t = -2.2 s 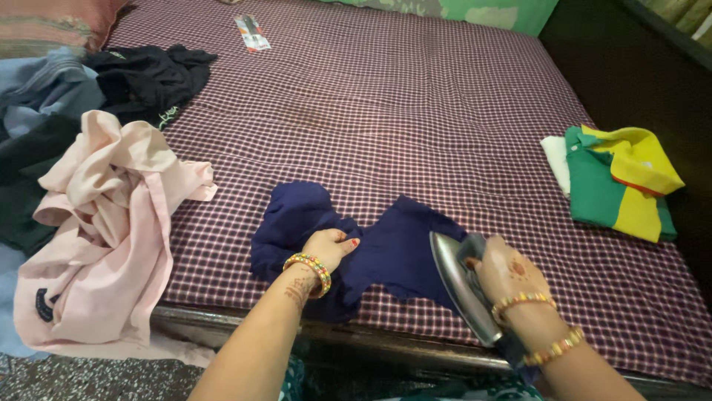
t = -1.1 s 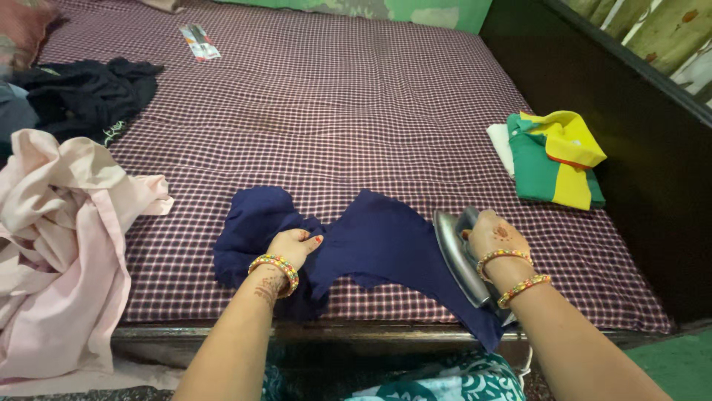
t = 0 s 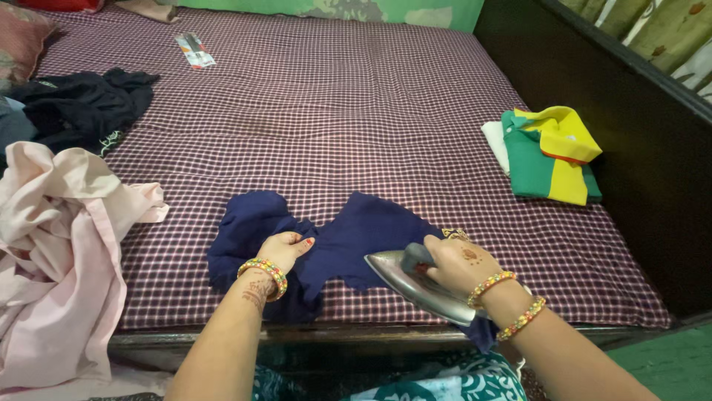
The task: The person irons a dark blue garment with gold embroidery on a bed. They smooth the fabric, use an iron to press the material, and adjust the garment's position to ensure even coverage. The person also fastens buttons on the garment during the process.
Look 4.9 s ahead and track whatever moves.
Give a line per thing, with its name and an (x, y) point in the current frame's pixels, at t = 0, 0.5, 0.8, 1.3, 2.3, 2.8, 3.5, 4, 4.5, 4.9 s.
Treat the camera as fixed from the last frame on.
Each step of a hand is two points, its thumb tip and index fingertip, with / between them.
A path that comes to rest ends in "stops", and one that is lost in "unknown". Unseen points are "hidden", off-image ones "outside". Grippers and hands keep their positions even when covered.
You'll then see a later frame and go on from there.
steel and grey clothes iron: (421, 283) (419, 294) (401, 289) (445, 334) (446, 303) (457, 309) (469, 315) (458, 310) (528, 339) (566, 256)
dark blue blouse with gold embroidery: (336, 247) (333, 248) (332, 249) (341, 250) (335, 250) (335, 250) (338, 250) (336, 247) (344, 247) (360, 252)
left hand: (312, 241)/(302, 241) (312, 240)/(305, 243) (312, 241)/(301, 240) (313, 240)/(302, 238) (312, 239)/(301, 238) (313, 240)/(303, 238) (314, 240)/(302, 239) (312, 235)/(302, 234) (313, 237)/(301, 235) (379, 264)/(371, 236)
right hand: (431, 269)/(437, 257) (434, 279)/(441, 265) (410, 276)/(418, 261) (463, 320)/(466, 302) (461, 287)/(465, 269) (471, 295)/(475, 280) (484, 305)/(488, 286) (474, 296)/(478, 280) (525, 312)/(525, 298) (573, 236)/(590, 250)

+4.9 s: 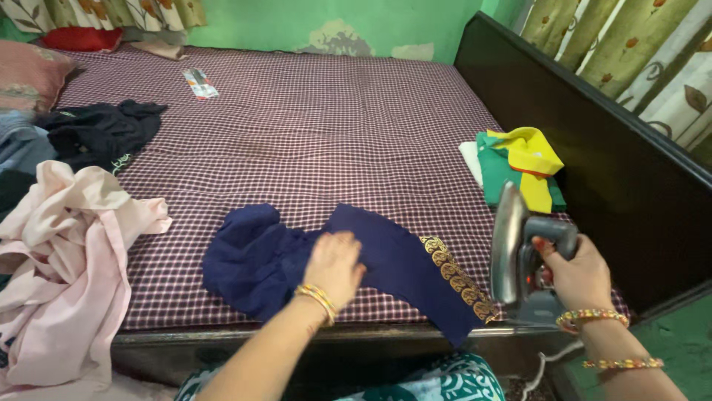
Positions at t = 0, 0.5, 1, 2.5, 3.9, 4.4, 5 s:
steel and grey clothes iron: (527, 256) (584, 220) (578, 205) (609, 225) (516, 233) stops
dark blue blouse with gold embroidery: (345, 258) (345, 258) (345, 258) (345, 258) (342, 260) (333, 260) (367, 273)
left hand: (363, 268)/(356, 242) (390, 298)/(383, 267) (386, 299)/(382, 267) (383, 304)/(381, 271) (357, 322)/(362, 294) (280, 328)/(256, 299) (244, 282)/(242, 263)
right hand: (535, 239)/(553, 252) (582, 223)/(591, 229) (590, 219)/(592, 224) (618, 237)/(618, 235) (433, 332)/(435, 306) (442, 318)/(442, 307) (536, 228)/(544, 220)

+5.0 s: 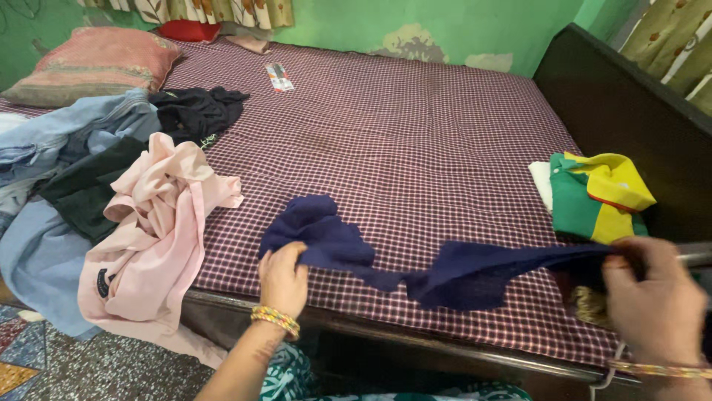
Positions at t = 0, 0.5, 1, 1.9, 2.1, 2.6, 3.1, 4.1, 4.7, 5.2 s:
dark blue blouse with gold embroidery: (417, 276) (344, 277) (404, 289) (390, 280) (377, 277) (377, 278) (381, 277) (407, 286) (400, 282) (387, 244)
left hand: (302, 263)/(302, 246) (313, 220)/(327, 218) (327, 219)/(321, 203) (262, 172)/(267, 175) (242, 180)/(217, 167) (287, 266)/(278, 250) (255, 242)/(242, 249) (368, 312)/(375, 285) (357, 252)/(346, 246) (288, 174)/(287, 182)
right hand: (612, 260)/(623, 253) (629, 174)/(647, 165) (523, 216)/(533, 201) (451, 319)/(461, 291) (450, 316)/(460, 293) (449, 314)/(458, 291) (449, 317)/(458, 291) (448, 318)/(456, 291) (404, 277)/(402, 270) (434, 241)/(428, 235)

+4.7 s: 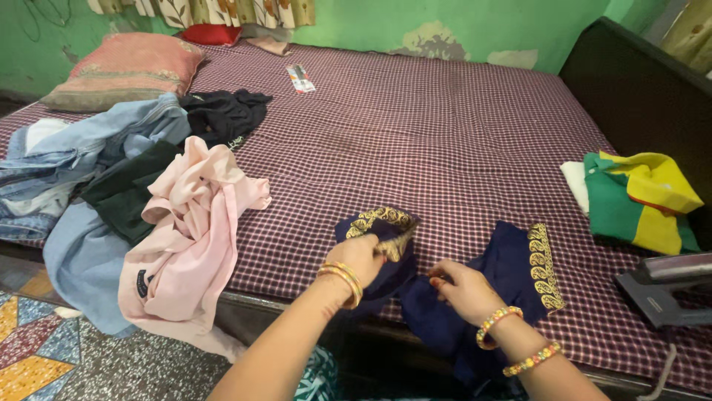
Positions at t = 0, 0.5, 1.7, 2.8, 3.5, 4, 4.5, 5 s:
dark blue blouse with gold embroidery: (428, 287) (413, 246) (426, 254) (430, 253) (434, 254) (437, 255) (442, 262) (433, 262)
left hand: (385, 257)/(373, 249) (315, 176)/(313, 184) (319, 267)/(308, 251) (375, 262)/(371, 264) (369, 245)/(379, 232) (372, 234)/(373, 234) (443, 283)/(443, 275) (439, 298)/(440, 292)
right hand: (434, 283)/(432, 276) (464, 245)/(458, 239) (537, 282)/(533, 275) (492, 311)/(496, 299) (497, 303)/(504, 292) (532, 291)/(534, 285) (464, 287)/(464, 274) (452, 294)/(444, 279)

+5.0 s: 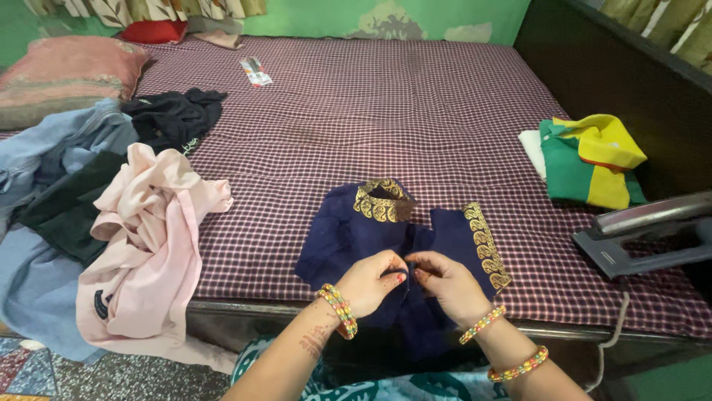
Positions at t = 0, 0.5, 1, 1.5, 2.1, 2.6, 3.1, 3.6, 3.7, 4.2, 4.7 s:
left hand: (402, 278)/(403, 272) (413, 279)/(414, 275) (412, 288)/(406, 281) (413, 285)/(406, 279) (411, 286)/(404, 281) (400, 278)/(396, 271) (410, 292)/(406, 287) (412, 287)/(409, 281) stops
right hand: (416, 273)/(407, 260) (418, 281)/(417, 275) (422, 285)/(416, 282) (423, 283)/(415, 279) (427, 287)/(418, 282) (425, 286)/(417, 282) (427, 285)/(423, 282) stops

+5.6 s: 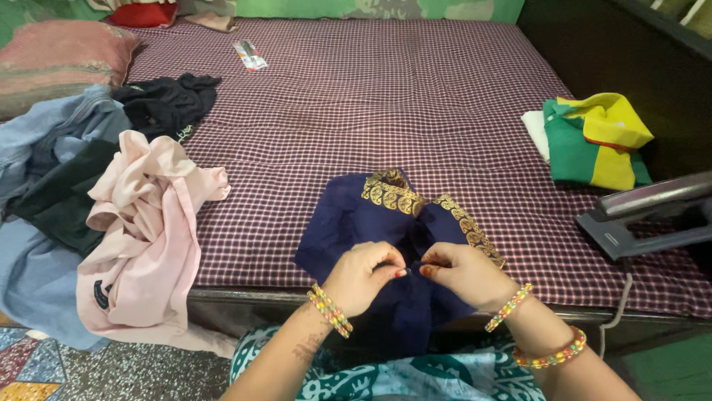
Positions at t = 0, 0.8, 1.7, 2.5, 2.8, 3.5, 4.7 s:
dark blue blouse with gold embroidery: (396, 237) (396, 240) (397, 242) (391, 242) (391, 243) (388, 240) (377, 251)
left hand: (399, 272)/(397, 266) (410, 282)/(405, 281) (403, 279)/(398, 276) (407, 281)/(402, 276) (404, 280)/(400, 275) (408, 273)/(406, 268) (425, 241)/(430, 246)
right hand: (423, 270)/(422, 268) (425, 277)/(416, 275) (433, 284)/(419, 278) (422, 279)/(417, 273) (421, 279)/(418, 275) (429, 276)/(430, 268) (454, 263)/(444, 242)

